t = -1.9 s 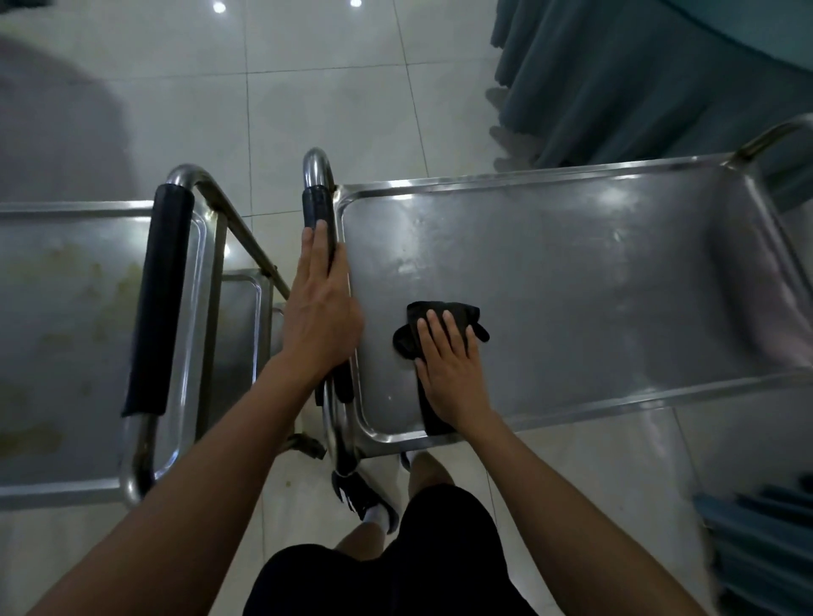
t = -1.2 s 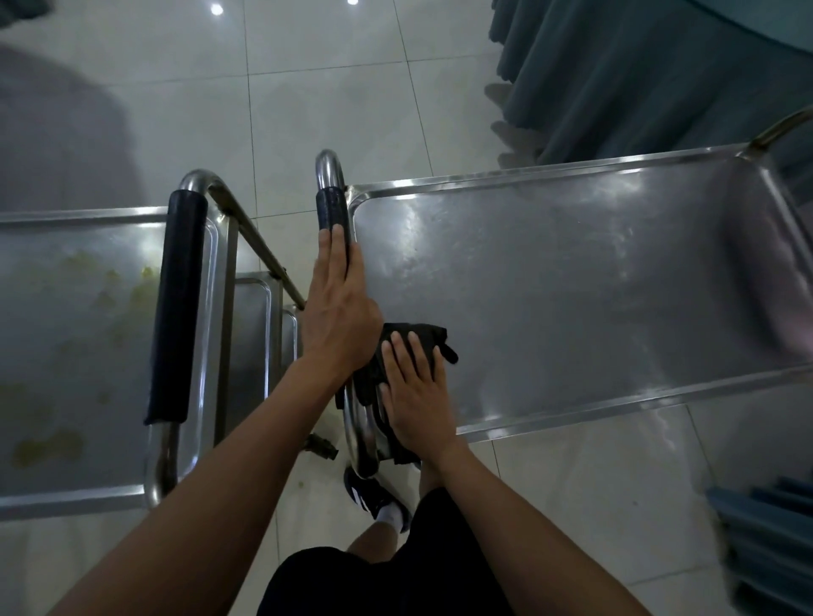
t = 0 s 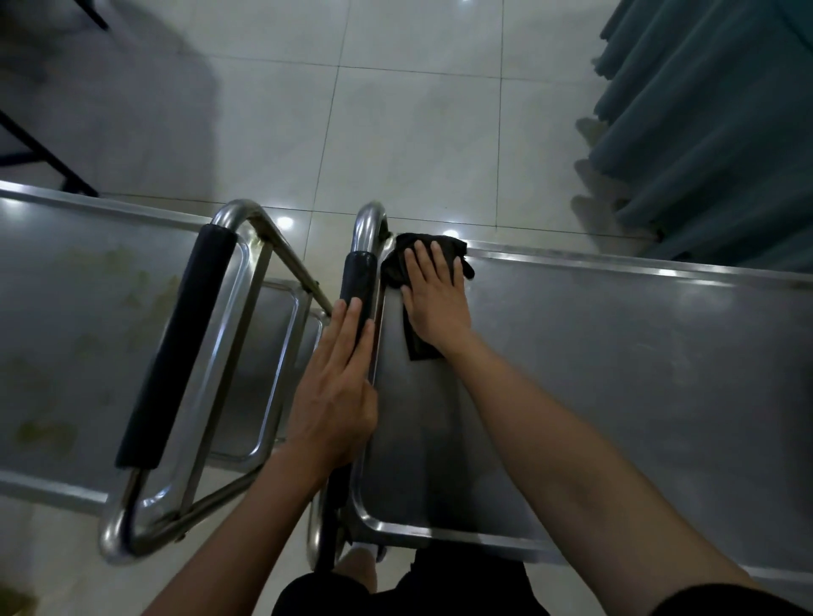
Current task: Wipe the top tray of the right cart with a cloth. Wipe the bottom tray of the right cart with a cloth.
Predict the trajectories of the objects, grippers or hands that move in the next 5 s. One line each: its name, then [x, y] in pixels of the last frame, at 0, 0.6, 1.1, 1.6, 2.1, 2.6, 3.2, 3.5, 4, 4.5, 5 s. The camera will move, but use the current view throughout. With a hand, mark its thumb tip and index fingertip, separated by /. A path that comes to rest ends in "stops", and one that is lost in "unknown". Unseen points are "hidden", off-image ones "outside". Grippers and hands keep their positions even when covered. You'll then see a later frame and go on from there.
black cleaning cloth: [427, 279] [470, 351] [476, 441] [502, 532] outside outside [523, 512] [514, 462] [512, 448] [526, 446] [604, 457]
left hand: [362, 376]/[365, 319] [364, 377]/[367, 320] [371, 439]/[375, 386] [395, 558]/[403, 495] outside outside/[415, 614] [462, 554]/[463, 522] [470, 517]/[474, 489] [473, 498]/[476, 472] [492, 498]/[495, 472] [555, 505]/[558, 479]
right hand: [406, 287]/[414, 252] [447, 359]/[460, 321] [461, 448]/[470, 404] [494, 529]/[503, 484] outside outside [526, 513]/[531, 485] [514, 462]/[516, 436] [501, 459]/[508, 433] [519, 458]/[526, 431] [595, 469]/[605, 443]

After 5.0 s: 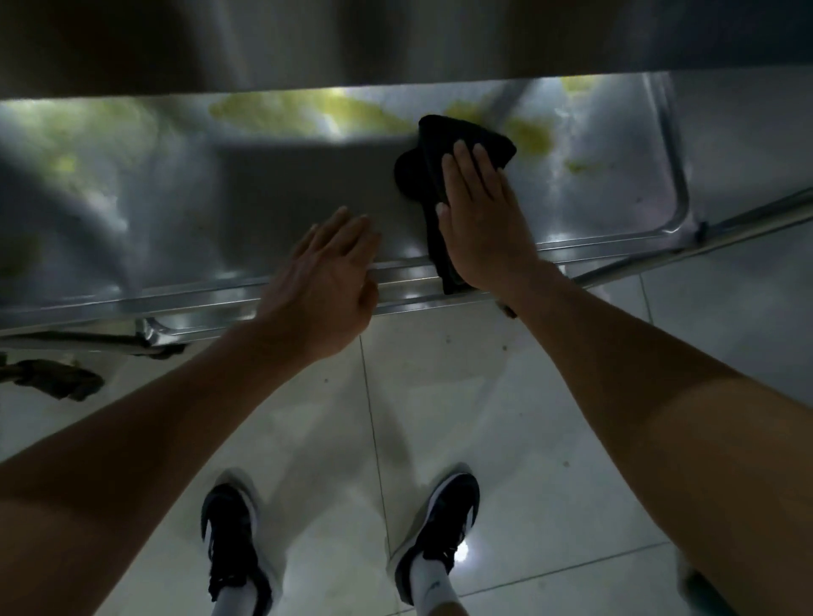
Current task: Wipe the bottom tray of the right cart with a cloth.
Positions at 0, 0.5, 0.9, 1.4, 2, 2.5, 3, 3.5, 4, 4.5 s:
black cleaning cloth: [455, 180] [587, 182] [641, 161] [572, 139] [376, 131] [285, 169] [157, 190] [30, 204] outside [34, 139]
left hand: [367, 278]/[369, 232] [520, 260]/[514, 227] [528, 245]/[529, 201] [453, 228]/[453, 190] [280, 259]/[276, 208] [187, 294]/[185, 247] [65, 326]/[54, 269] outside outside [37, 350]/[33, 288]
right hand: [443, 206]/[453, 155] [578, 200]/[592, 157] [627, 178]/[646, 132] [560, 143]/[570, 97] [362, 154]/[362, 104] [274, 201]/[269, 145] [142, 223]/[133, 164] [22, 241]/[4, 180] outside [22, 165]/[14, 109]

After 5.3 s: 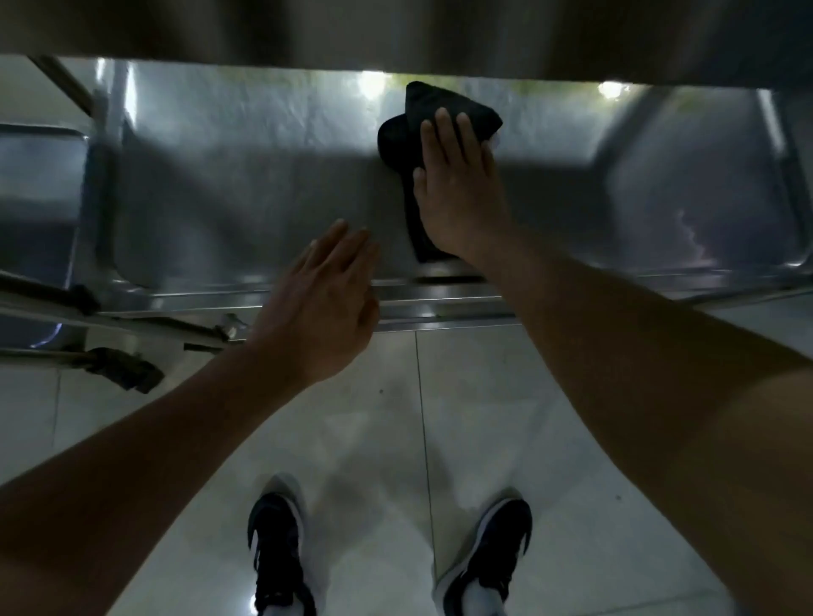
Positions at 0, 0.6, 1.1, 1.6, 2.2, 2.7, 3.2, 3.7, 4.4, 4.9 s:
black cleaning cloth: [438, 147] [537, 184] [661, 184] [761, 175] [699, 151] [538, 142] [366, 119] [219, 114] [145, 173] [216, 221]
left hand: [373, 294]/[368, 241] [467, 280]/[468, 239] [597, 272]/[591, 232] [681, 255]/[684, 217] [612, 251]/[616, 212] [457, 248]/[457, 207] [280, 259]/[279, 219] [174, 297]/[185, 259] [160, 337]/[164, 278] [205, 344]/[200, 291]
right hand: [420, 172]/[433, 125] [521, 207]/[533, 159] [647, 202]/[659, 159] [750, 191]/[760, 152] [681, 167]/[692, 123] [527, 157]/[535, 115] [349, 140]/[352, 92] [206, 141]/[201, 87] [138, 203]/[119, 152] [225, 252]/[199, 207]

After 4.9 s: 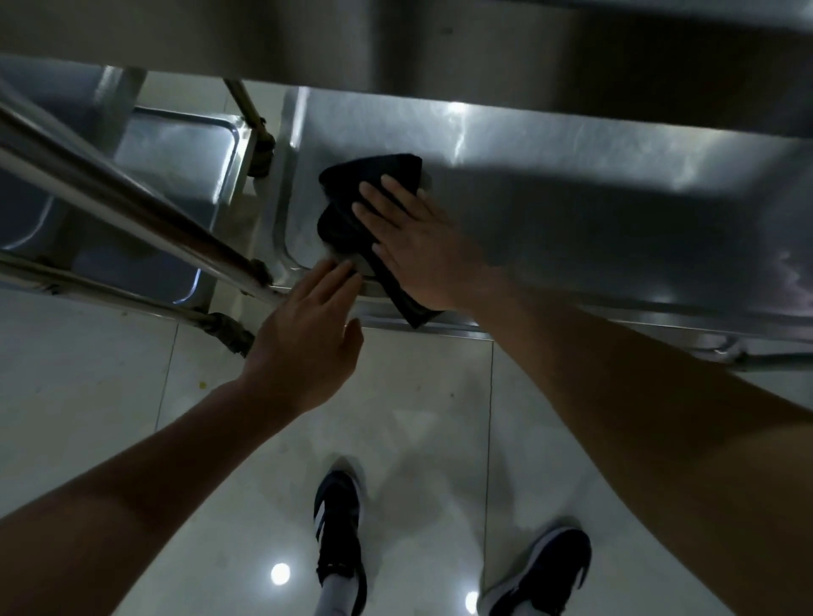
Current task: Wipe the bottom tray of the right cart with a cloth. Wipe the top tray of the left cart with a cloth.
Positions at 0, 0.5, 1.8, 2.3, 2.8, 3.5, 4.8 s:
black cleaning cloth: [375, 216] [557, 230] outside outside hidden hidden hidden
left hand: [356, 325]/[356, 276] [481, 324]/[483, 276] [745, 390]/[759, 345] outside unknown
right hand: [378, 245]/[361, 202] [551, 254]/[546, 210] outside outside unknown

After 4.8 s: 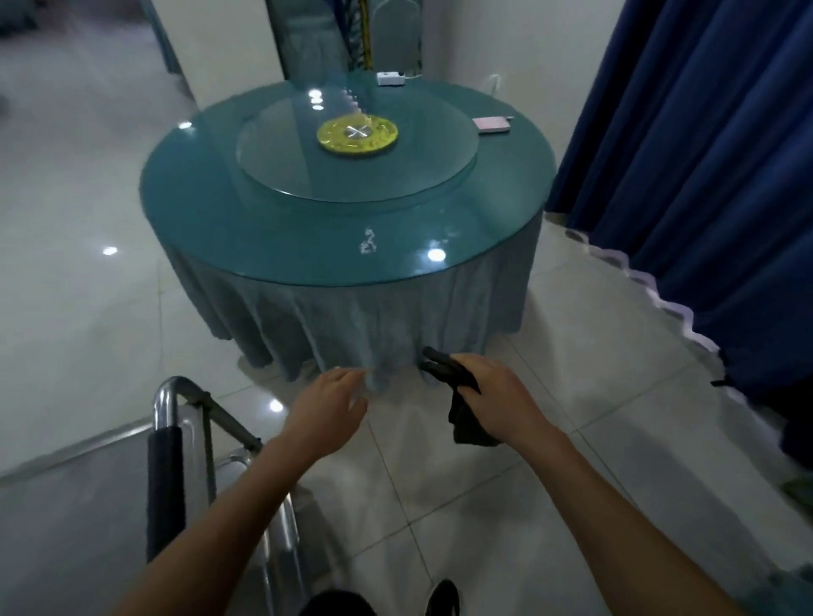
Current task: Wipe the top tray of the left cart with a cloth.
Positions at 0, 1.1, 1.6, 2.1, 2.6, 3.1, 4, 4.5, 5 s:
black cleaning cloth: [461, 394] [231, 236] [96, 267] outside outside outside [27, 388] [58, 421] [68, 509]
left hand: [366, 394]/[365, 367] [180, 266]/[167, 260] [48, 328]/[27, 340] outside outside outside [94, 341]/[106, 360] [125, 380]/[141, 396] [127, 439]/[137, 458]
right hand: [464, 384]/[449, 357] [233, 231]/[213, 226] [90, 260]/[67, 266] outside outside outside [22, 392]/[40, 400] [56, 424]/[69, 431] [59, 509]/[61, 526]

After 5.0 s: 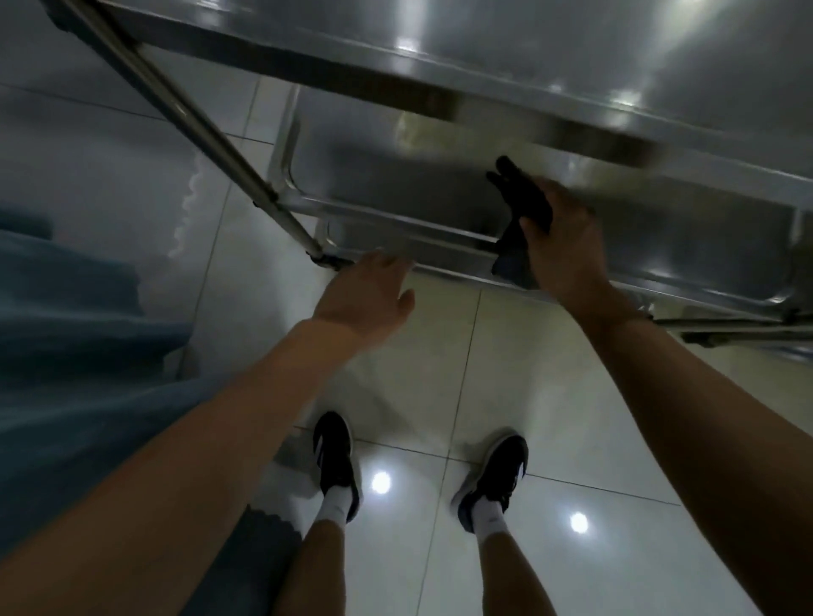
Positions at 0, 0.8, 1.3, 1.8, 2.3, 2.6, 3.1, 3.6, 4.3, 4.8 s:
black cleaning cloth: [518, 218] [489, 206] [495, 159] [552, 169] [654, 186] [717, 202] [780, 232] [721, 244] [561, 206] [428, 178]
left hand: [411, 287]/[409, 250] [411, 259]/[420, 238] [440, 243]/[447, 208] [489, 244]/[498, 210] [585, 255]/[595, 221] [634, 266]/[642, 234] [685, 288]/[686, 260] [617, 291]/[621, 261] [474, 270]/[477, 236] [367, 250]/[369, 213]
right hand: [529, 221]/[527, 187] [471, 217]/[485, 181] [473, 171]/[488, 135] [534, 178]/[550, 143] [634, 192]/[656, 159] [695, 208]/[721, 176] [757, 239]/[788, 209] [697, 253]/[726, 218] [537, 219]/[557, 180] [413, 194]/[418, 151]

